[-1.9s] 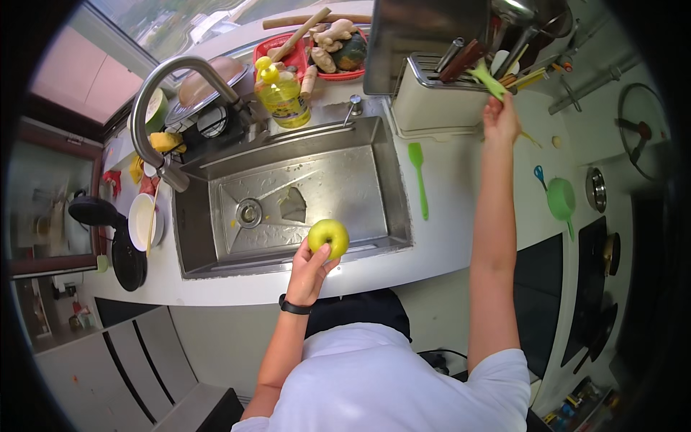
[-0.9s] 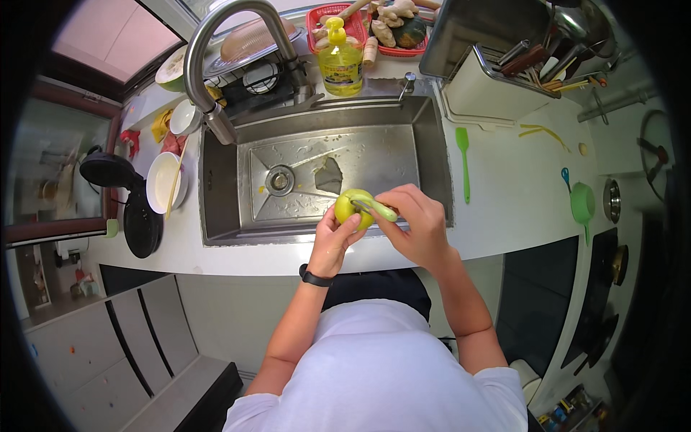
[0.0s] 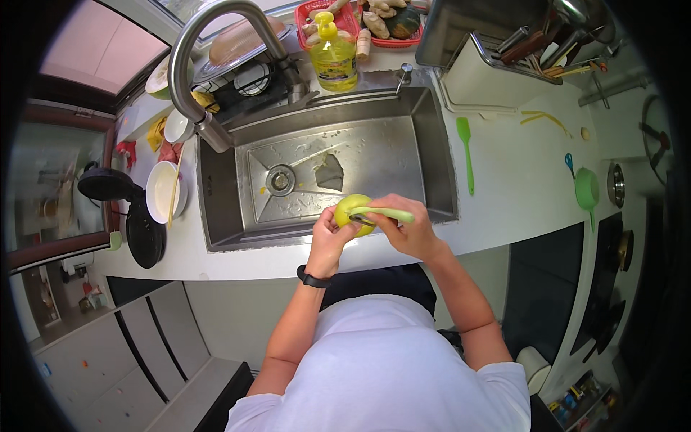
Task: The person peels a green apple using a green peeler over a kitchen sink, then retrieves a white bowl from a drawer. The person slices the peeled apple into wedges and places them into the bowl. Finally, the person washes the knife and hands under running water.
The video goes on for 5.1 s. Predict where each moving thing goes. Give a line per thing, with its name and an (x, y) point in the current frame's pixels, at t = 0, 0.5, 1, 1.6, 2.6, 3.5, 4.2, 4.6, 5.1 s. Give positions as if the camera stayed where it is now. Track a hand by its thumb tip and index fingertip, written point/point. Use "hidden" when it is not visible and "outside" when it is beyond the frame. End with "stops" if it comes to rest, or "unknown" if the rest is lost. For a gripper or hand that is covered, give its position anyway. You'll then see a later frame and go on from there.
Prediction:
green apple: (353, 214) (356, 217) (360, 218) (365, 223) (367, 227) (369, 234) (359, 236) (360, 233) (362, 239)
light green peeler: (380, 214) (385, 201) (397, 183) (383, 225) (412, 187) (419, 191) (412, 184) (408, 218) (424, 237)
left hand: (355, 221)/(350, 207) (353, 218)/(360, 205) (358, 222)/(363, 208) (367, 226)/(369, 208) (360, 227)/(369, 210) (360, 244)/(366, 212) (346, 249)/(361, 212) (348, 244)/(361, 206) (350, 253)/(360, 217)
right hand: (373, 217)/(372, 209) (377, 205)/(376, 199) (395, 191)/(398, 185) (383, 216)/(382, 210) (403, 195)/(403, 193) (411, 197)/(413, 196) (405, 191)/(409, 190) (391, 219)/(392, 211) (401, 235)/(403, 226)

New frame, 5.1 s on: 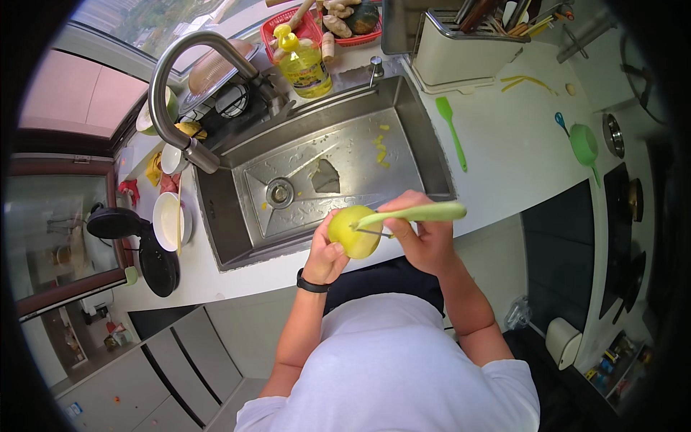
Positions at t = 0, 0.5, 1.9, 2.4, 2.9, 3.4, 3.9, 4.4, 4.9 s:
green apple: (354, 231) (347, 237) (347, 239) (351, 240) (348, 237) (353, 217) (354, 228) (354, 217) (354, 225)
light green peeler: (408, 215) (393, 176) (392, 211) (408, 167) (390, 209) (390, 183) (385, 201) (392, 187) (390, 165)
left hand: (343, 246)/(351, 211) (333, 253)/(349, 209) (312, 243)/(356, 212) (321, 238)/(359, 209) (312, 235)/(358, 213) (326, 216)/(362, 203) (327, 222)/(365, 209) (332, 215)/(362, 203) (332, 221)/(362, 203)
right hand: (385, 218)/(384, 209) (392, 188)/(395, 181) (371, 223)/(366, 214) (398, 172)/(397, 171) (372, 217)/(367, 210) (376, 191)/(374, 187) (370, 207)/(368, 201) (377, 194)/(375, 189) (386, 178)/(389, 175)

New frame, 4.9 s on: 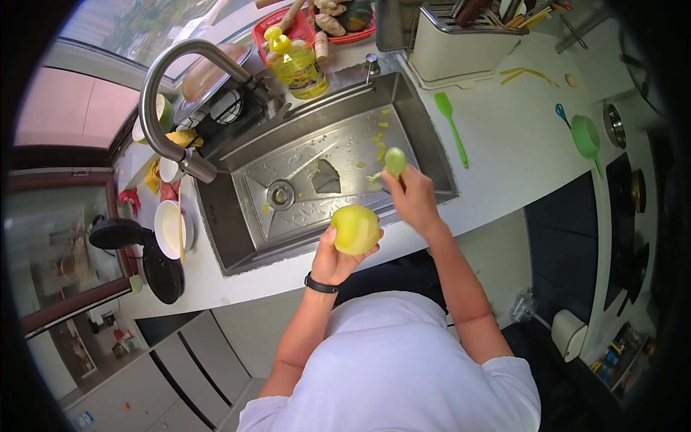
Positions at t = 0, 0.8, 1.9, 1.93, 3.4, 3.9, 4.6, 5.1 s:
green apple: (355, 230) (350, 236) (354, 214) (354, 215) (356, 226) (357, 226) (360, 225) (364, 233)
light green peeler: (390, 167) (392, 179) (408, 172) (402, 180) (378, 175) (372, 214) (398, 193) (403, 168)
left hand: (333, 227)/(362, 207) (326, 244)/(355, 210) (340, 213)/(363, 205) (340, 213)/(362, 205) (348, 225)/(356, 216) (353, 226)/(361, 214) (350, 226)/(363, 213) (348, 242)/(368, 217)
right hand: (386, 181)/(389, 177) (379, 192)/(377, 191) (394, 179)/(395, 177) (390, 185)/(390, 183) (378, 187)/(382, 184) (366, 214)/(367, 207) (383, 201)/(382, 194) (397, 179)/(399, 177)

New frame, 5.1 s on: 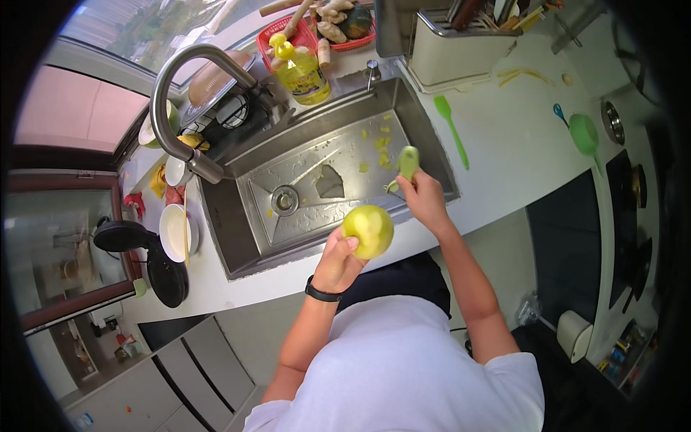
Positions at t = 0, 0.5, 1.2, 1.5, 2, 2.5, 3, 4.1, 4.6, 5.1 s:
green apple: (367, 231) (362, 225) (357, 230) (356, 245) (351, 232) (341, 247) (353, 223) (353, 239) (358, 225) (342, 242)
light green peeler: (405, 170) (397, 212) (391, 208) (393, 179) (408, 191) (392, 162) (385, 215) (399, 206) (412, 182) (384, 172)
left hand: (351, 239)/(371, 216) (351, 231)/(365, 206) (345, 242)/(358, 209) (342, 265)/(361, 215) (326, 250)/(364, 209) (308, 255)/(356, 215) (342, 234)/(359, 203) (332, 253)/(359, 209) (334, 237)/(366, 206) (309, 249)/(357, 215)
right hand: (399, 180)/(401, 178) (379, 213)/(379, 205) (377, 211)/(375, 205) (389, 188)/(391, 185) (389, 197)/(381, 190) (387, 176)/(387, 174) (368, 216)/(367, 204) (380, 209)/(377, 200) (393, 189)/(391, 183) (381, 184)/(383, 184)

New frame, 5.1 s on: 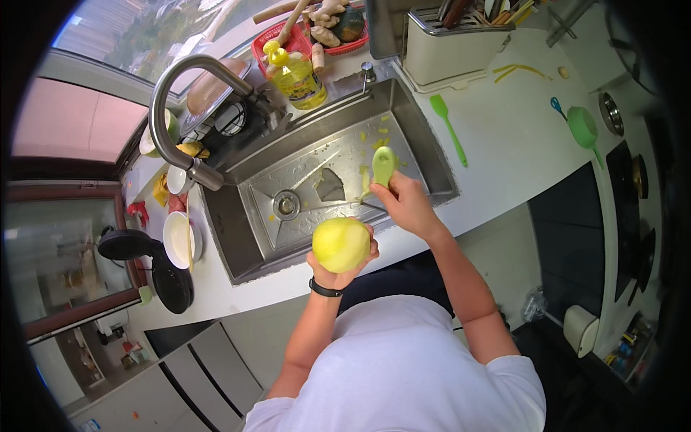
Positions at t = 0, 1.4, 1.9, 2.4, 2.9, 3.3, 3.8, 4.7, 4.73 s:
green apple: (341, 244) (362, 231) (357, 233) (360, 230) (354, 222) (360, 225) (361, 220) (364, 224) (364, 227)
light green peeler: (380, 174) (383, 220) (406, 173) (375, 237) (389, 189) (369, 226) (398, 198) (391, 205) (391, 209)
left hand: (309, 252)/(355, 217) (345, 231)/(366, 212) (339, 235)/(356, 215) (356, 233)/(358, 216) (349, 223)/(352, 210) (360, 230)/(359, 211) (352, 222)/(358, 210) (359, 234)/(361, 211) (360, 235)/(361, 213)
right hand: (378, 186)/(380, 186) (370, 222)/(367, 216) (396, 182)/(397, 178) (363, 232)/(363, 225) (376, 196)/(378, 191) (373, 221)/(367, 215) (383, 204)/(380, 197) (379, 211)/(378, 203) (378, 214)/(378, 204)

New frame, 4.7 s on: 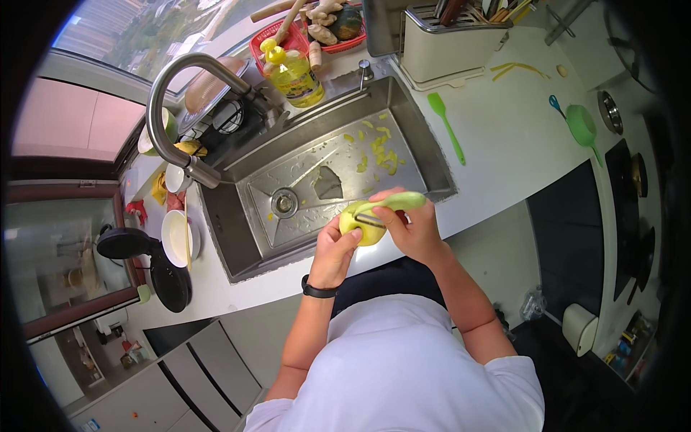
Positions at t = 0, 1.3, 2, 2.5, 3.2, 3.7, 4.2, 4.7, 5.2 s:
green apple: (362, 224) (341, 242) (333, 260) (345, 259) (344, 249) (345, 243) (357, 251) (357, 228) (357, 233)
light green peeler: (389, 205) (409, 170) (411, 165) (397, 222) (387, 226) (414, 170) (400, 210) (398, 214) (409, 167)
left hand: (357, 232)/(359, 210) (320, 266)/(344, 215) (321, 237)/(342, 229) (333, 234)/(360, 221) (328, 260)/(356, 218) (328, 259)/(351, 212) (344, 268)/(362, 214) (349, 239)/(344, 203) (352, 249)/(338, 213)
right hand: (375, 210)/(375, 201) (393, 177)/(391, 179) (397, 171)/(396, 174) (370, 233)/(364, 222) (364, 237)/(362, 228) (397, 181)/(395, 182) (377, 214)/(376, 207) (377, 217)/(374, 210) (397, 178)/(396, 178)

